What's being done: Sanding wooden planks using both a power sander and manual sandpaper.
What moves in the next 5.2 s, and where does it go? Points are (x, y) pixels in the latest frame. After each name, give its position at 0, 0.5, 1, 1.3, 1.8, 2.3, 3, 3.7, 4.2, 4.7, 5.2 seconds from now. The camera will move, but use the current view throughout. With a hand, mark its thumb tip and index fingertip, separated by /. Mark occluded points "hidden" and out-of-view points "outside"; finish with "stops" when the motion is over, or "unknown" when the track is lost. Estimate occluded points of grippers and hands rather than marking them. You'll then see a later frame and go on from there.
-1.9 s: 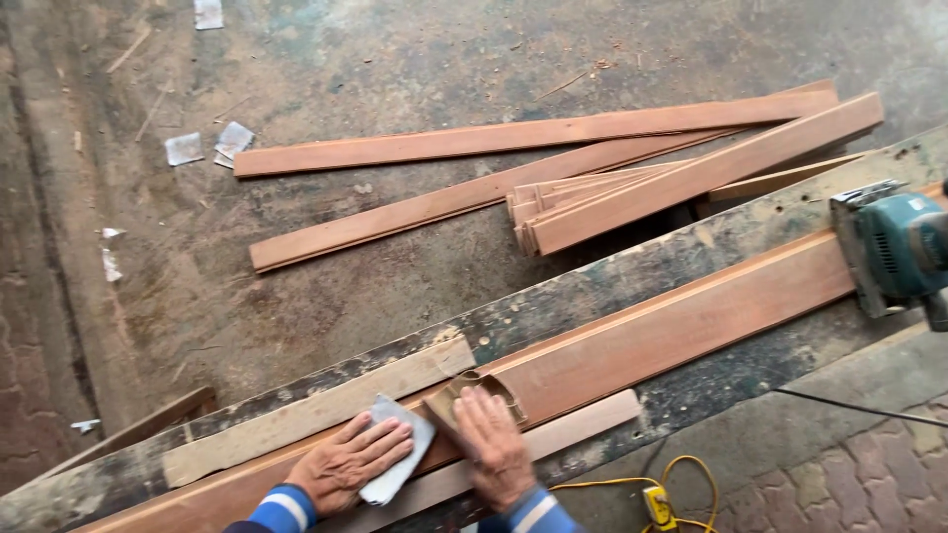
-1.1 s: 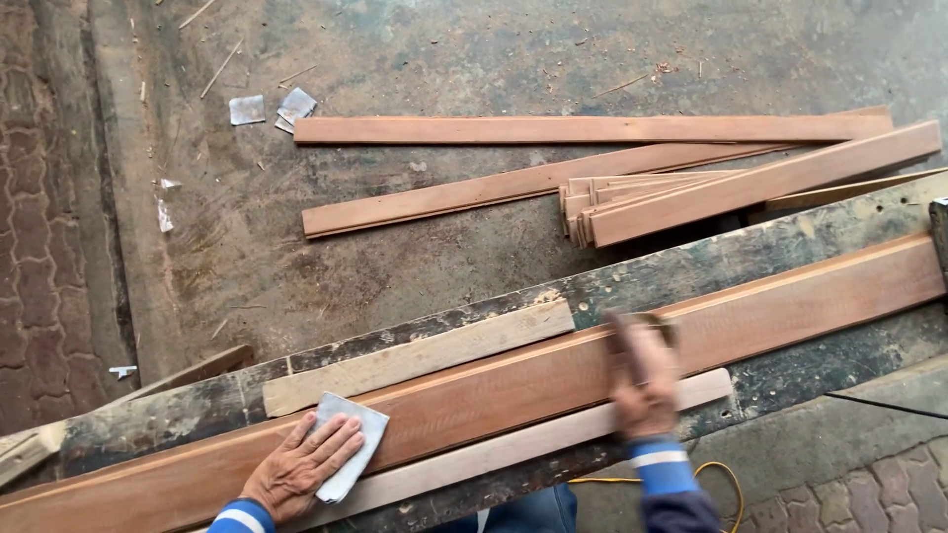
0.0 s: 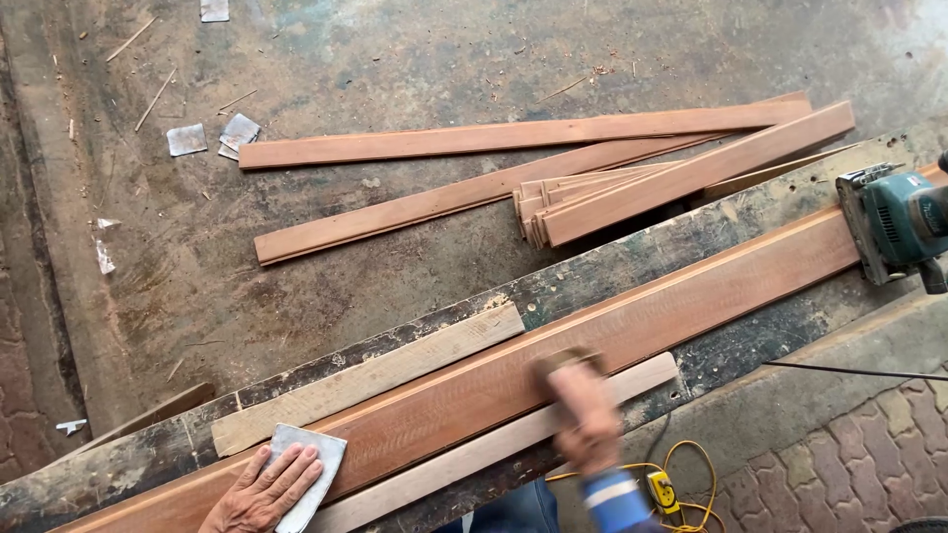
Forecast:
folded grey sandpaper: (310, 471) (312, 465) (389, 415) (660, 326) (537, 338) (533, 344) (530, 342) (527, 344) (575, 332) (725, 308) (452, 376)
brown hand sanding block: (567, 372) (511, 372) (558, 347) (793, 264) (627, 317) (682, 283) (683, 293) (811, 269) (799, 256) (838, 237) (748, 270)
left hand: (299, 499)/(317, 463) (301, 495)/(319, 458) (383, 441)/(399, 414) (635, 349)/(672, 313) (522, 365)/(548, 337) (519, 372)/(539, 347) (517, 372)/(537, 345) (509, 369)/(533, 342) (562, 360)/(590, 323) (692, 328)/(738, 300) (439, 401)/(463, 374)
right hand: (561, 400)/(557, 371) (519, 406)/(496, 371) (571, 375)/(553, 335) (775, 277)/(796, 257) (635, 332)/(623, 306) (682, 308)/(678, 277) (694, 320)/(672, 298) (778, 282)/(804, 265) (785, 268)/(788, 247) (819, 244)/(843, 227) (741, 293)/(743, 267)

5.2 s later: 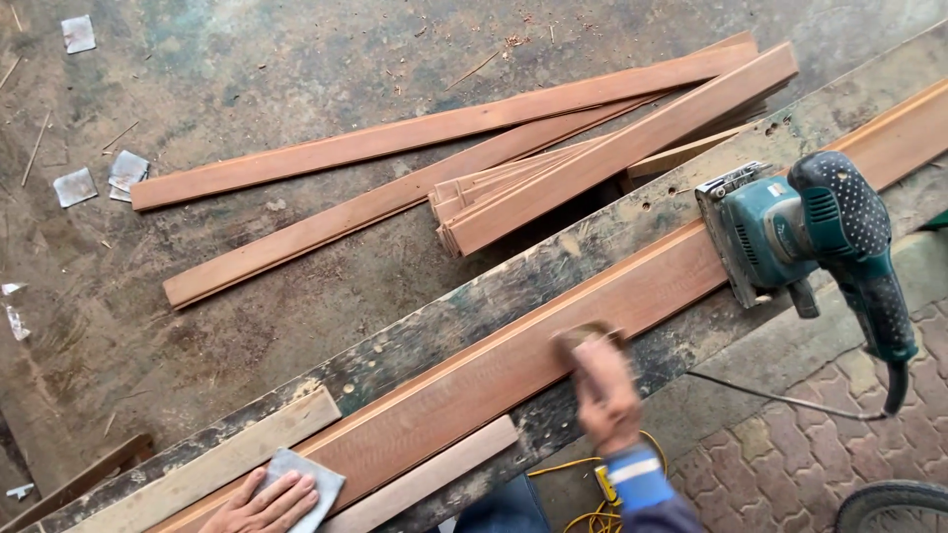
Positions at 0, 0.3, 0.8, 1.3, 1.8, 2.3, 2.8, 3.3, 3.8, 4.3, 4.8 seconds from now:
folded grey sandpaper: (305, 489) (325, 497) outside outside outside outside outside outside outside outside (281, 512)
brown hand sanding block: (588, 345) (419, 445) (459, 420) (499, 393) (492, 404) (469, 408) (358, 478) (336, 512) (438, 428) (544, 393) (623, 363)
left hand: (293, 518)/(312, 488) (297, 521)/(335, 488) outside outside outside outside outside outside outside outside (311, 520)/(317, 494)
right hand: (585, 370)/(581, 344) (431, 491)/(407, 450) (442, 437)/(452, 413) (474, 403)/(484, 369) (474, 413)/(480, 389) (465, 424)/(451, 402) (365, 504)/(343, 479) (366, 519)/(344, 495) (424, 446)/(428, 422) (522, 401)/(537, 380) (606, 375)/(614, 348)

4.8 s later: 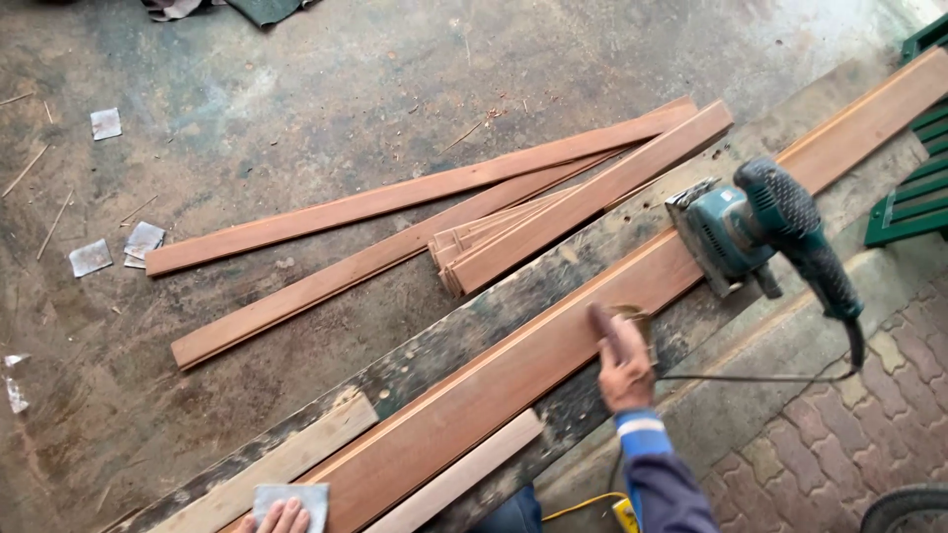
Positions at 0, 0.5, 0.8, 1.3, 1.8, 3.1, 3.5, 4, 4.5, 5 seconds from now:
folded grey sandpaper: (292, 506) (545, 355) (557, 348) (559, 345) (433, 400) outside outside outside outside outside
brown hand sanding block: (619, 329) (659, 273) (610, 300) (681, 254) (667, 253) (495, 393) (473, 451) (379, 525) outside outside
left hand: (321, 516)/(329, 486) (544, 389)/(555, 341) (548, 384)/(567, 333) (557, 378)/(568, 334) (426, 433)/(443, 389) outside/(227, 529) outside outside outside outside
right hand: (605, 341)/(611, 316) (640, 282)/(644, 259) (590, 309)/(582, 283) (659, 266)/(663, 238) (651, 269)/(657, 246) (510, 439)/(480, 403) (489, 478)/(460, 470) outside outside outside

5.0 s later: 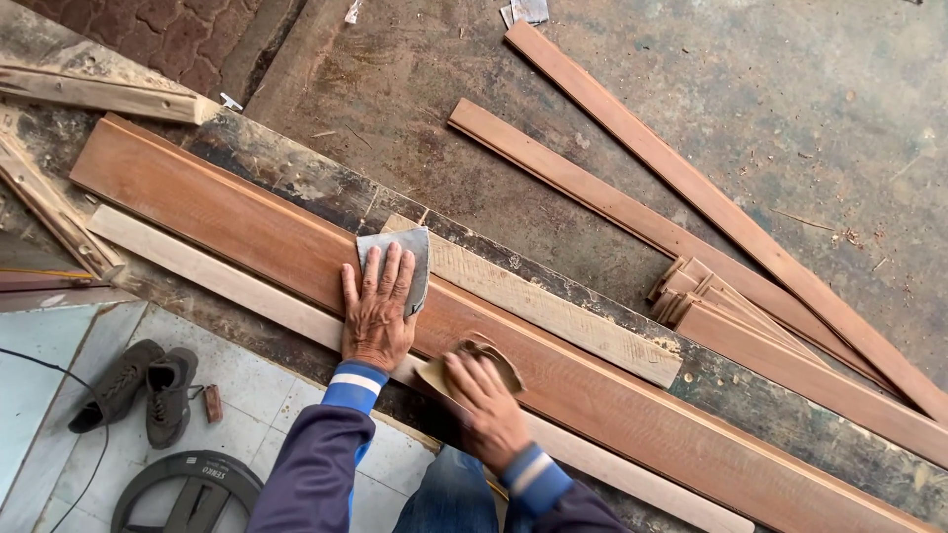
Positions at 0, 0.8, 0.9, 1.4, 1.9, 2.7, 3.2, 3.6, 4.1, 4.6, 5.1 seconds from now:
folded grey sandpaper: (397, 266) (397, 243) (396, 240) (402, 239) (602, 353) (605, 339) (871, 522) (615, 385) (725, 413) (901, 498) (904, 509)
brown hand sanding block: (468, 370) (547, 383) (669, 437) (606, 382) (685, 432) (925, 517) outside (927, 509) outside outside outside
left hand: (415, 306)/(407, 250) (419, 285)/(411, 239) (419, 284)/(411, 236) (422, 287)/(414, 240) (614, 392)/(616, 344) (612, 380)/(616, 333) outside/(894, 522) (629, 423)/(637, 387) (722, 446)/(747, 411) (897, 518)/(907, 501) (870, 518)/(920, 506)
right hand: (472, 411)/(447, 375) (535, 421)/(527, 378) (634, 452)/(638, 421) (599, 420)/(595, 374) (688, 461)/(700, 423) (900, 528)/(928, 505) outside (895, 513)/(912, 491) outside outside outside

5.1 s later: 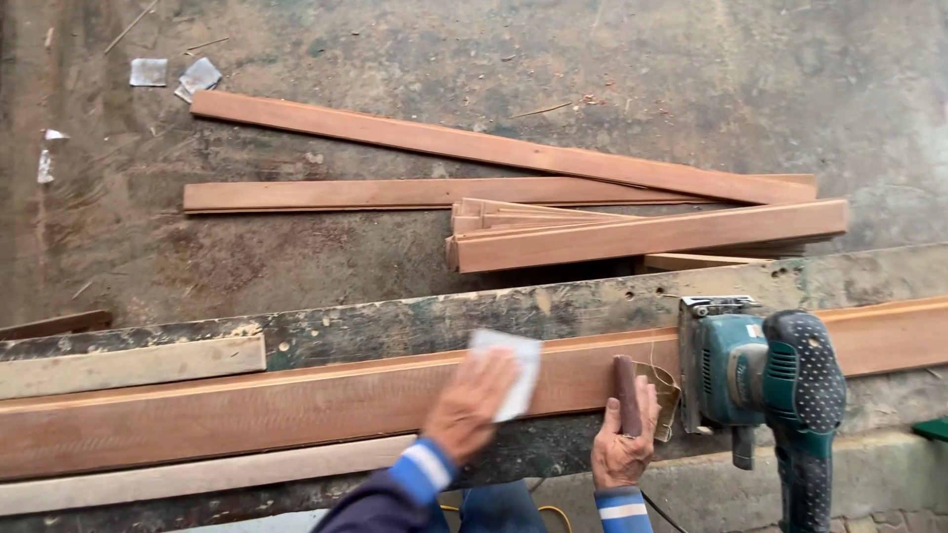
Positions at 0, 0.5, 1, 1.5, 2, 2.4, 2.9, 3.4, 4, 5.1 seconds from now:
folded grey sandpaper: (505, 373) (205, 419) (192, 434) (177, 434) (165, 439) (167, 438) (166, 435) (184, 427) (201, 407) (180, 409)
brown hand sanding block: (643, 395) (583, 403) (524, 413) (378, 427) (283, 439) (421, 383) (531, 370) (498, 373) (583, 353) (536, 379)
left hand: (486, 399)/(512, 363) (234, 446)/(218, 408) (188, 465)/(203, 420) (168, 465)/(187, 426) (166, 469)/(171, 430) (166, 462)/(175, 429) (166, 462)/(176, 425) (179, 452)/(193, 419) (245, 434)/(213, 405) (220, 435)/(192, 403)
right hand: (612, 400)/(640, 381) (572, 428)/(566, 404) (517, 433)/(512, 408) (372, 469)/(363, 431) (290, 474)/(253, 435) (400, 384)/(418, 372) (507, 368)/(528, 357) (484, 374)/(489, 355) (568, 365)/(564, 322) (537, 404)/(523, 369)

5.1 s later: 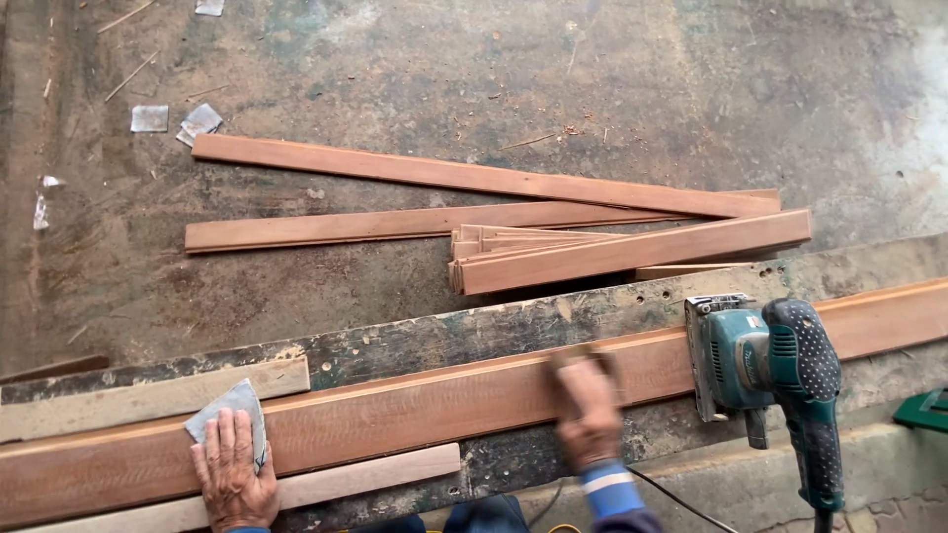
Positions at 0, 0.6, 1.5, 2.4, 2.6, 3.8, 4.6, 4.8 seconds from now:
folded grey sandpaper: (230, 420) (230, 420) (545, 375) (396, 401) (231, 430) (198, 454) (157, 516) outside
brown hand sanding block: (581, 376) (601, 375) (642, 390) (624, 385) (422, 415) (500, 440) (545, 404) (552, 385)
left hand: (269, 446)/(242, 414) (266, 450)/(240, 413) (539, 393)/(542, 367) (386, 423)/(406, 388) (249, 483)/(257, 423) (232, 478)/(211, 448) outside/(167, 511) outside
right hand: (582, 400)/(569, 367) (587, 386)/(591, 363) (619, 393)/(635, 373) (602, 401)/(611, 375) (436, 448)/(396, 418) (514, 464)/(482, 443) (542, 423)/(524, 402) (545, 404)/(533, 382)

